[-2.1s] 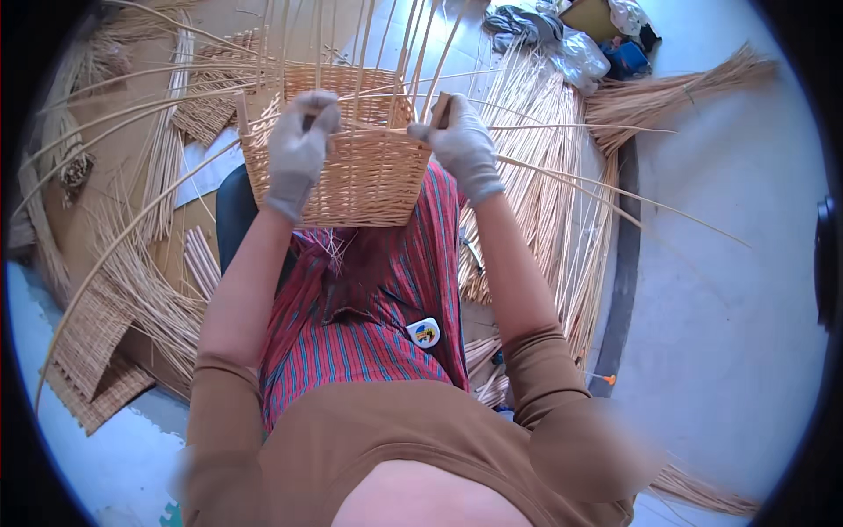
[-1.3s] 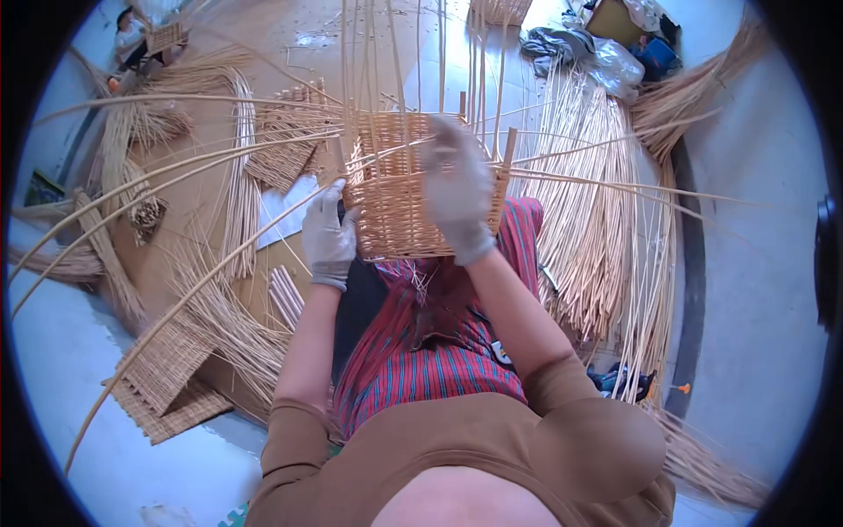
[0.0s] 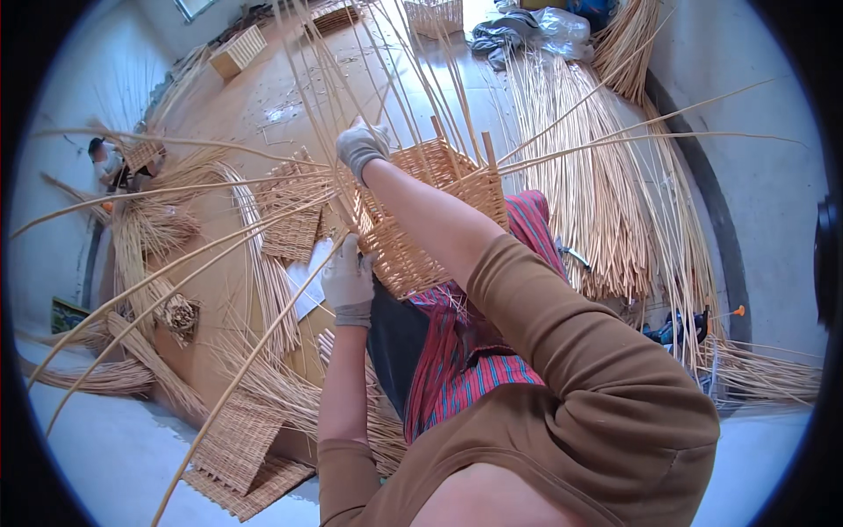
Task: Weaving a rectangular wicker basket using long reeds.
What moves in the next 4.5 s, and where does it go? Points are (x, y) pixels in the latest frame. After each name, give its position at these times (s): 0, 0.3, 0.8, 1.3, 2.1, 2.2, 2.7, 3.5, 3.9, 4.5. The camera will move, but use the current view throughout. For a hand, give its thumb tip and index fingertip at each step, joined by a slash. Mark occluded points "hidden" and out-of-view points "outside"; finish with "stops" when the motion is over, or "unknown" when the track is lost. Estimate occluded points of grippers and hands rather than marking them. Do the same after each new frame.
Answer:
left hand: (372, 254)/(354, 236) (372, 254)/(355, 235) (368, 256)/(352, 237) (365, 260)/(349, 242) (384, 208)/(380, 210) (395, 206)/(394, 210) (397, 198)/(389, 213) (438, 177)/(440, 188) (420, 193)/(423, 191) (291, 228)/(337, 218)
right hand: (343, 143)/(355, 117) (313, 130)/(314, 93) (293, 142)/(309, 128) (379, 154)/(372, 179) (468, 170)/(468, 165) (463, 166)/(466, 161) (483, 152)/(480, 147) (424, 115)/(414, 87) (496, 219)/(491, 221) (379, 405)/(385, 380)

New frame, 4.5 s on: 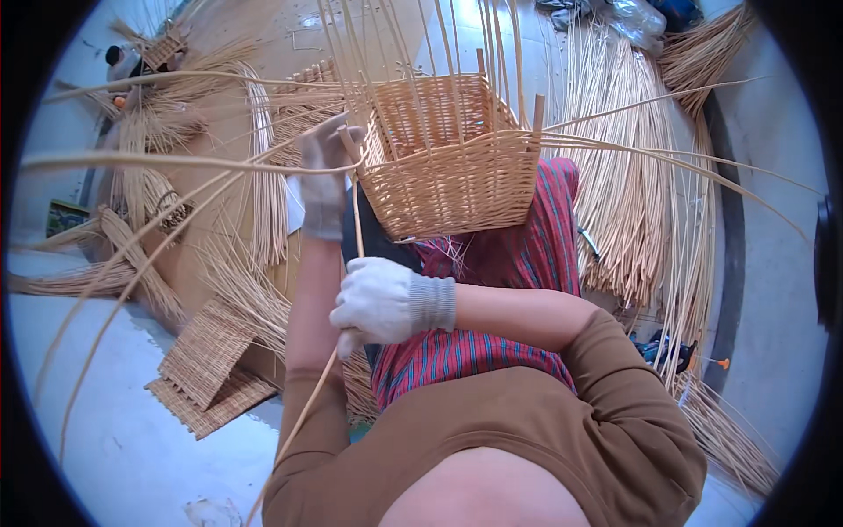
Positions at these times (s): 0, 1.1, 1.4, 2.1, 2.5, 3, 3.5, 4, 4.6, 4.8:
left hand: (293, 142)/(346, 137) (380, 142)/(377, 154) (386, 145)/(373, 137) (442, 127)/(437, 145) (440, 101)/(421, 111) (492, 118)/(476, 110) (504, 153)/(517, 95) (413, 113)/(417, 106) (367, 171)/(359, 169) (365, 175)/(349, 160)
right hand: (348, 355)/(360, 327) (351, 37)/(346, 1) (494, 131)/(493, 115) (478, 56)/(481, 19) (530, 109)/(536, 97) (536, 19)/outside (600, 90)/(610, 63) (509, 123)/(523, 108) (507, 101)/(524, 88) (355, 175)/(339, 134)

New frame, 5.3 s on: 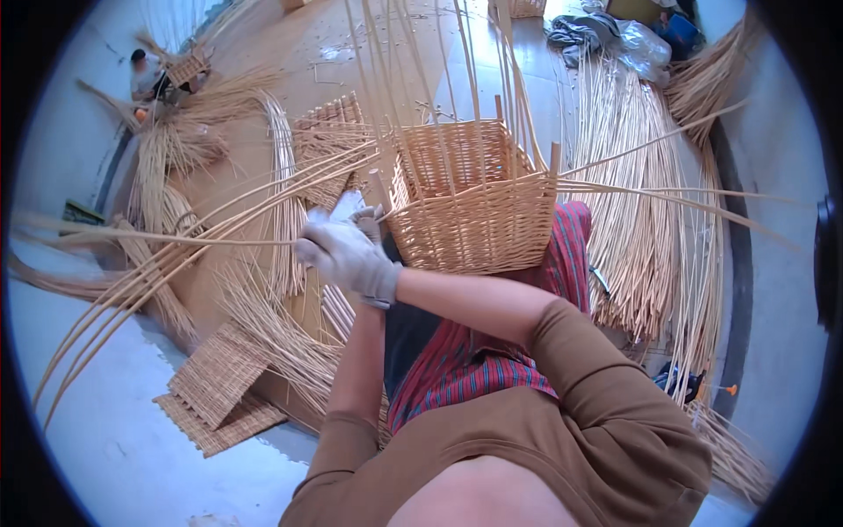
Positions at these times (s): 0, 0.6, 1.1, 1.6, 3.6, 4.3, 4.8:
small white tape measure: (557, 361) (557, 361) (557, 361) (557, 361) (588, 135) (588, 128) hidden
left hand: (392, 236)/(377, 226) (378, 182)/(379, 170) (363, 176)/(365, 164) (427, 177)/(418, 190) (375, 166)/(373, 165) (351, 163)/(346, 157) (535, 182)/(525, 121)
right hand: (299, 254)/(301, 251) (314, 144)/(301, 137) (522, 168)/(516, 162) (429, 90)/(415, 66) (561, 147)/(570, 136) (569, 128)/(577, 126) (528, 356)/(526, 341)

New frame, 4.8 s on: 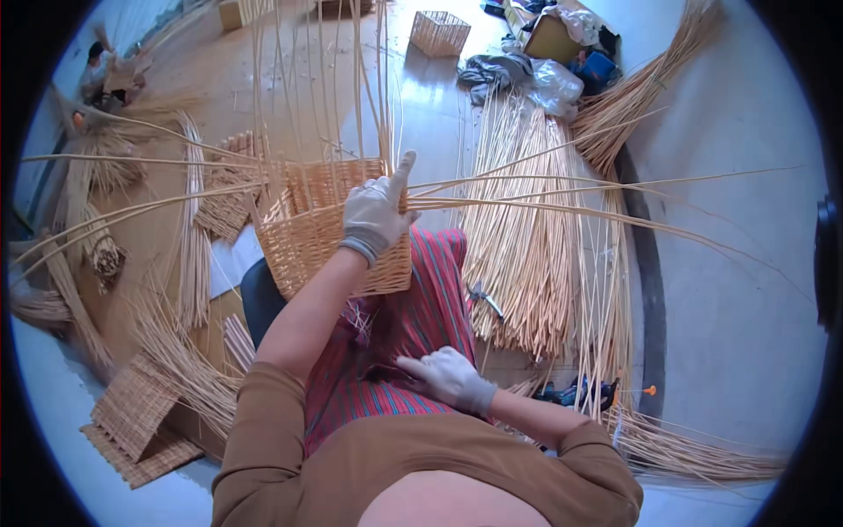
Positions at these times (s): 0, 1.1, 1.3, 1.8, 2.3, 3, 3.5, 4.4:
rectangular wicker basket with long reeds: (336, 227) (389, 178) (397, 184) (377, 197) (367, 196) (343, 238) (340, 236) (347, 235)
left hand: (412, 214)/(404, 156) (373, 117)/(336, 65) (337, 111)/(333, 97) (323, 150)/(316, 150) (289, 173)/(292, 175) (267, 249)/(246, 233) (270, 265)/(261, 254) (302, 248)/(282, 233)
right hand: (414, 378)/(411, 365) (460, 111)/(455, 115) (488, 122)/(476, 124) (428, 127)/(430, 138) (419, 116)/(409, 127) (395, 199)/(407, 199) (390, 218)/(419, 193) (401, 219)/(392, 229)

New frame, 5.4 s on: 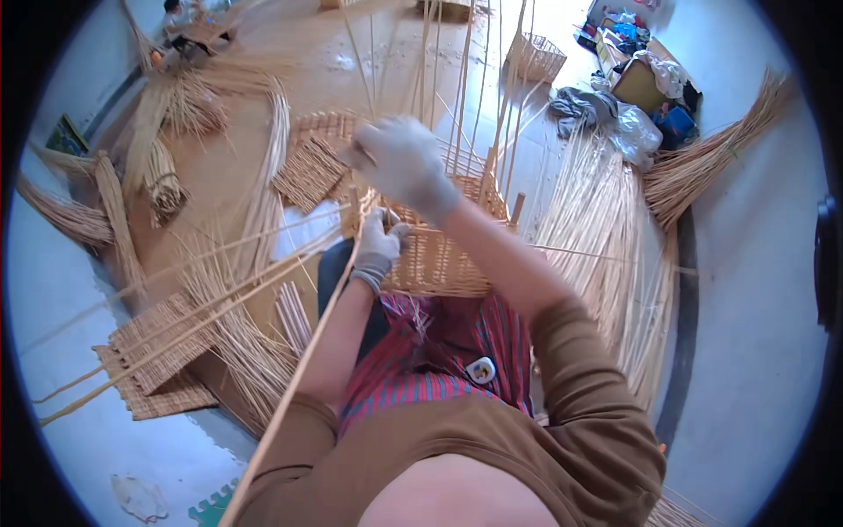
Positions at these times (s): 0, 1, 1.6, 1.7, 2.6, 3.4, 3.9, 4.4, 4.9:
left hand: (409, 226)/(399, 225) (455, 218)/(447, 210) (452, 229)/(444, 216) (400, 242)/(390, 233) (322, 250)/(333, 237) (388, 213)/(364, 213) (387, 239)/(392, 233) (437, 216)/(429, 222) (478, 202)/(472, 206)
right hand: (348, 161)/(367, 153) (526, 239)/(527, 235) (487, 249)/(499, 232) (481, 238)/(495, 219) (493, 200)/(482, 213) (389, 141)/(392, 102) (507, 241)/(510, 242) (515, 198)/(524, 175) (562, 212)/(572, 209)

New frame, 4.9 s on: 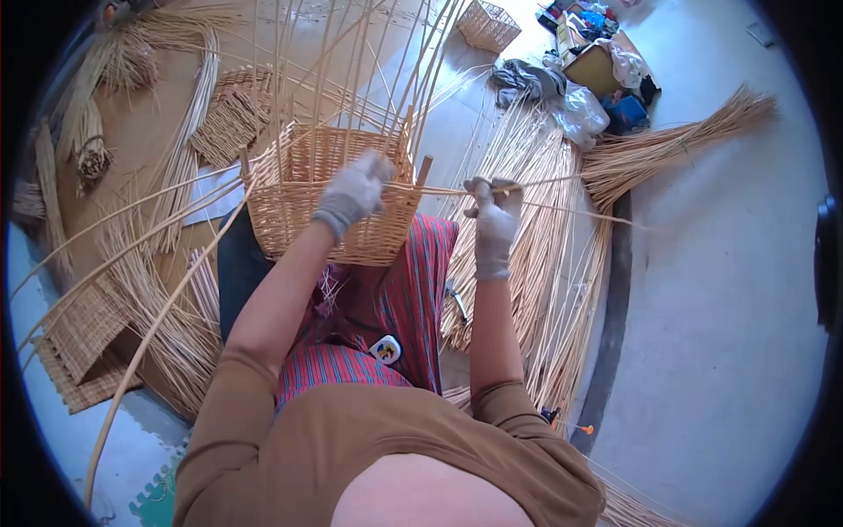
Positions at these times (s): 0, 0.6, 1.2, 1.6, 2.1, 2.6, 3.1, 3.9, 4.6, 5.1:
rectangular wicker basket with long reeds: (335, 195) (343, 194) (350, 185) (327, 194) (332, 192) (337, 194) (335, 196) stops
left hand: (386, 163)/(380, 168) (294, 203)/(279, 199) (236, 211)/(237, 202) (275, 188)/(278, 177) (312, 168)/(305, 180) (336, 144)/(331, 135) (370, 168)/(356, 182) (232, 218)/(233, 209) (286, 183)/(272, 164) (279, 177)/(266, 162)
right hand: (484, 180)/(496, 178) (455, 179)/(461, 164) (206, 203)/(178, 191) (396, 173)/(405, 168) (411, 153)/(423, 133) (452, 184)/(463, 178) (454, 186)/(453, 175) (216, 345)/(217, 336) (368, 158)/(370, 153) (389, 174)/(390, 169)

